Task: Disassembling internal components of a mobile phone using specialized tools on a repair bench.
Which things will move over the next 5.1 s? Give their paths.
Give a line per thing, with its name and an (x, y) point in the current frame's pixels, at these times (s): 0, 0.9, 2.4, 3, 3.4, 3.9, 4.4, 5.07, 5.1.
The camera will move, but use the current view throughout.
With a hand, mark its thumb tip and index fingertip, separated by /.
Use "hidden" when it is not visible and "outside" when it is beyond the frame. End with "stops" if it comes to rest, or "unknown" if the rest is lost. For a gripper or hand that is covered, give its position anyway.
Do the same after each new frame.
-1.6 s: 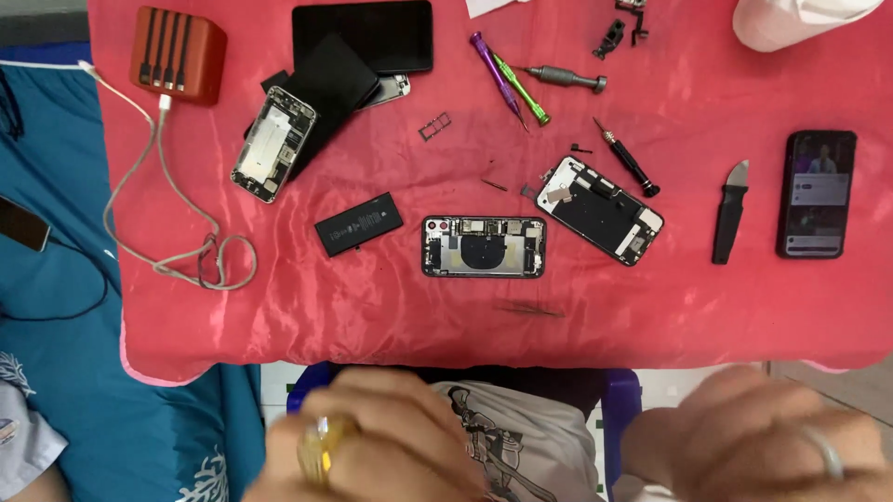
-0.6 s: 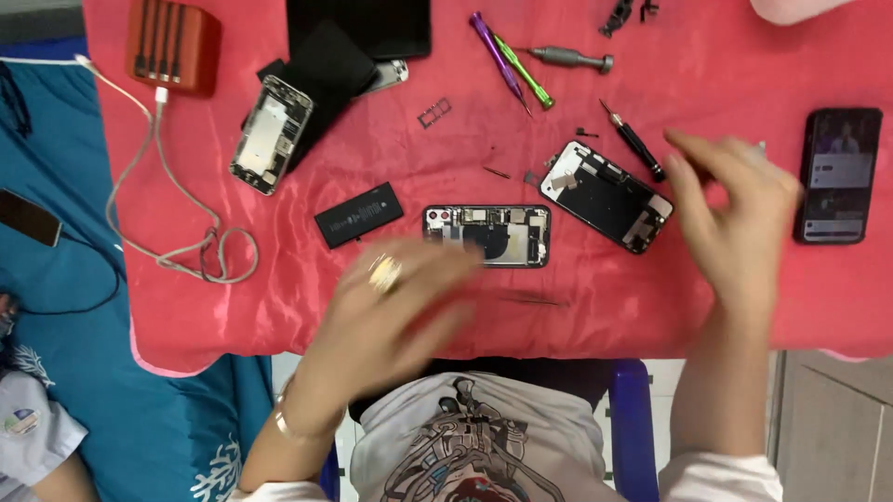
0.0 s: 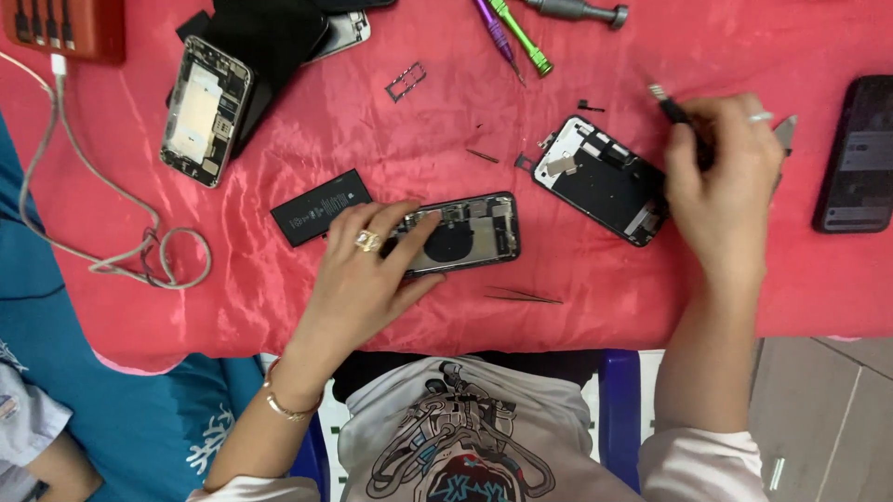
black precision screwdriver: (681, 121) (553, 253) (525, 322) (572, 287) (574, 275) (590, 292) (557, 328) (532, 333) (531, 334)
open black phone chassis: (453, 234) (434, 231) (428, 241) stops
small screwdriver bit: (481, 155) (481, 155) (481, 155) (481, 155) (486, 163) (518, 265) (502, 319) hidden hidden
small screwdriver bit: (645, 77) hidden hidden hidden hidden (440, 184) stops
left hand: (444, 274)/(433, 214) (444, 264)/(435, 221) (486, 338)/(471, 315) (443, 236)/(434, 226) (481, 168)/(472, 153) (498, 272)/(506, 264) (469, 347)/(481, 331) (433, 340)/(461, 332) (437, 340)/(465, 332)
right hand: (686, 127)/(681, 115) (538, 257)/(537, 244) (504, 329)/(492, 317) (558, 292)/(542, 273) (557, 270)/(547, 258) (575, 294)/(566, 272) (543, 333)/(534, 306) (518, 328)/(504, 313) (518, 327)/(501, 314)

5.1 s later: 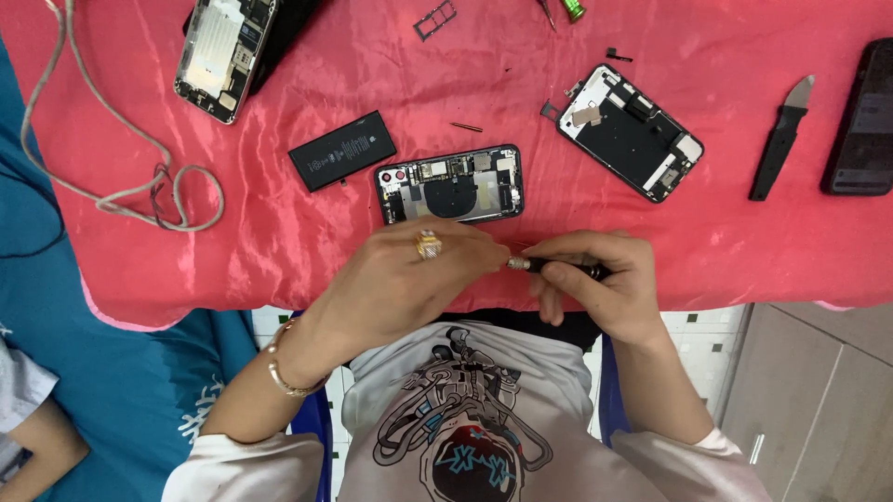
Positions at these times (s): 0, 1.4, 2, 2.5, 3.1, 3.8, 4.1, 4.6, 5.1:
black precision screwdriver: (564, 268) (575, 215) (590, 222) (576, 224) (566, 225) hidden hidden hidden hidden
open black phone chassis: (449, 188) (459, 191) (468, 203) (467, 198) (461, 198) (458, 201) (455, 201) stops
small screwdriver bit: hidden (532, 179) (536, 197) (526, 201) (520, 204) hidden hidden hidden hidden
left hand: (478, 263)/(503, 258) (482, 215)/(456, 147) (494, 233)/(470, 171) (495, 221)/(501, 186) (486, 221)/(510, 187) (482, 226)/(506, 193) (480, 228)/(505, 195) stops
right hand: (547, 265)/(530, 253) (561, 211)/(557, 193) (566, 222)/(562, 209) (554, 224)/(550, 208) (550, 226)/(541, 208) (549, 224)/(561, 246) (537, 222)/(555, 241) (523, 219)/(545, 229) (545, 230)/(532, 224)

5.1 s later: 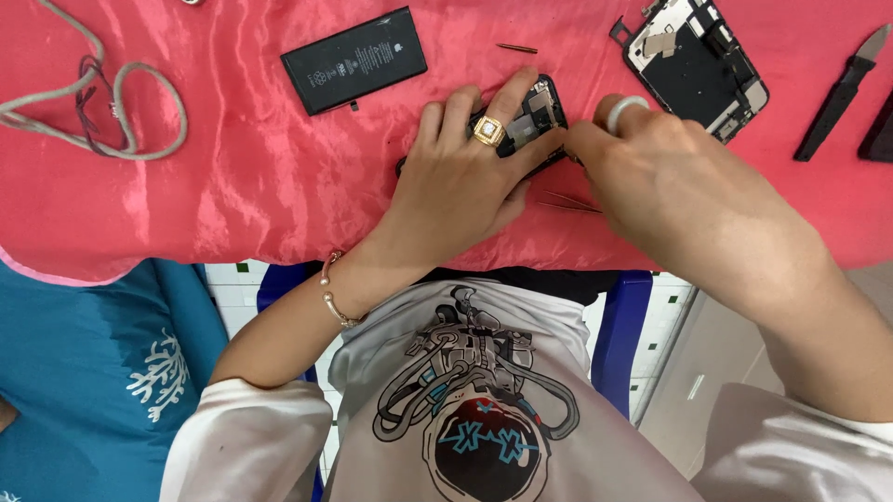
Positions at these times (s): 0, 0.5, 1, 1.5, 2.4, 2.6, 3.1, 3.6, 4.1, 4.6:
black precision screwdriver: hidden (585, 159) (593, 160) (605, 165) (689, 163) (688, 163) (652, 140) (643, 109) (631, 92) (625, 90)
small screwdriver bit: hidden hidden hidden hidden (623, 135) (620, 136) (594, 122) (584, 91) (572, 77) (569, 74)
left hand: (522, 166)/(564, 127) (521, 169)/(562, 129) (518, 167)/(564, 129) (519, 168)/(565, 128) (530, 170)/(572, 127) (531, 167)/(570, 129) (535, 165)/(570, 131) (532, 170)/(556, 113) (531, 173)/(546, 102) (529, 171)/(546, 101)
right hand: (621, 174)/(601, 166) (596, 166)/(616, 174) (584, 163)/(626, 182) (591, 167)/(605, 174) (661, 155)/(659, 143) (657, 158)/(658, 142) (627, 140)/(621, 122) (618, 109)/(610, 90) (606, 92)/(598, 74) (601, 88)/(598, 75)

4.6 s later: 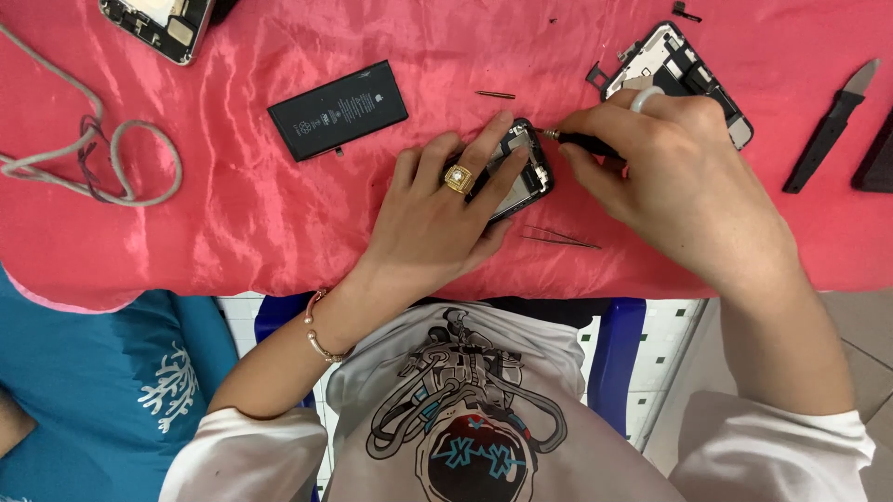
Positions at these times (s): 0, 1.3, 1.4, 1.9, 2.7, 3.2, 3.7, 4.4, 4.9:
black precision screwdriver: (590, 145) (589, 131) (596, 131) (674, 148) (676, 149) (648, 140) (592, 130) (543, 129) (546, 130)
small screwdriver bit: (537, 130) (540, 121) (545, 119) (607, 128) (604, 133) (583, 124) (540, 112) hidden hidden
left hand: (507, 213)/(519, 150) (502, 207)/(520, 144) (499, 206)/(520, 144) (507, 203)/(521, 141) (512, 187)/(507, 149) (515, 185)/(507, 147) (503, 196)/(509, 148) (504, 199)/(504, 151) (504, 214)/(501, 160)
right hand: (567, 143)/(564, 130) (570, 133)/(565, 120) (578, 132)/(570, 119) (651, 146)/(640, 129) (660, 150)/(647, 140) (634, 144)/(618, 126) (582, 133)/(569, 114) (575, 149)/(583, 167) (539, 122)/(591, 155)

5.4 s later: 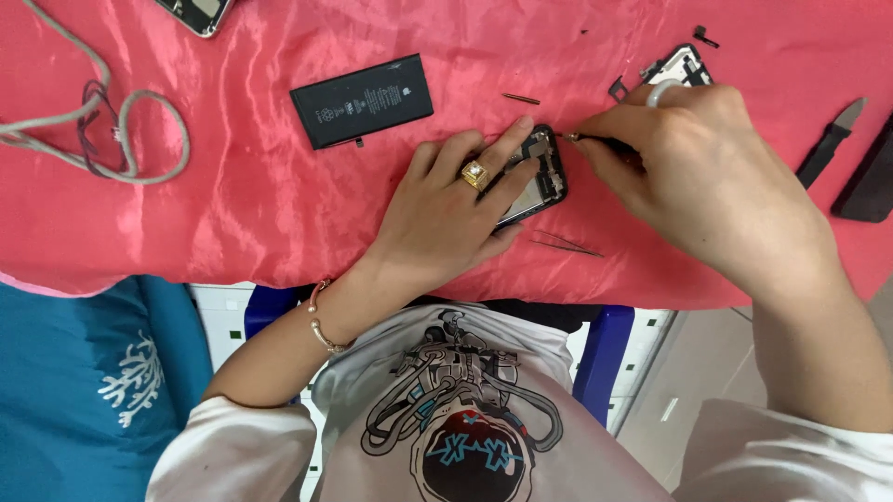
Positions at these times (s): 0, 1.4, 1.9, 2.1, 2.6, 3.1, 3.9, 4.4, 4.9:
black precision screwdriver: (608, 145) hidden hidden hidden hidden hidden hidden (587, 145) (601, 143)
right hand: (586, 140)/(585, 142) (618, 140)/(632, 186) (633, 152)/(608, 170) (600, 148)/(598, 162) (622, 138)/(603, 147) (620, 132)/(625, 157) (627, 141)/(629, 169) (599, 144)/(608, 158) (592, 142)/(612, 155)

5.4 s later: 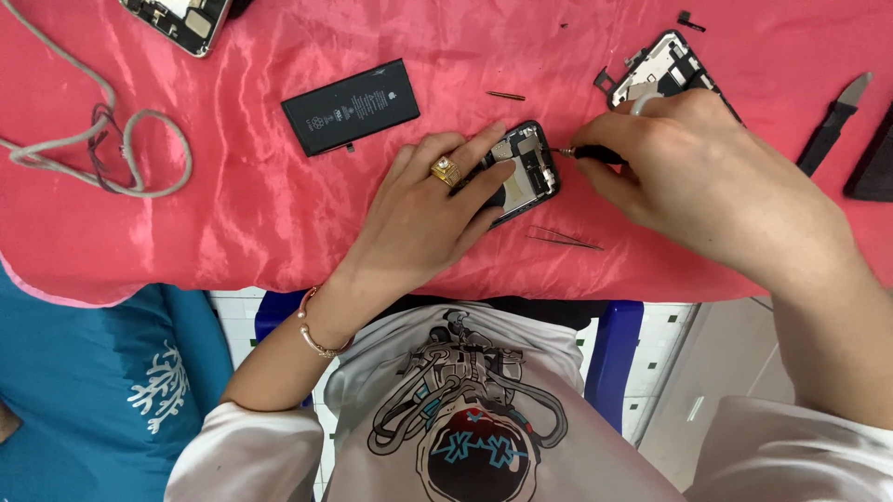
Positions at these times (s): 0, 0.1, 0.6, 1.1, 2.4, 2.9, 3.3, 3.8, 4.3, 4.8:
black precision screwdriver: (599, 153) (600, 155) (599, 156) (592, 161) hidden hidden hidden (564, 161) (574, 163) (586, 165)
right hand: (589, 159)/(576, 148) (590, 159)/(576, 148) (587, 158)/(585, 156) (580, 159)/(600, 173) (578, 157)/(604, 170) (621, 152)/(597, 165) (631, 162)/(615, 175) (565, 164)/(599, 167) (579, 160)/(609, 173) (580, 168)/(608, 175)

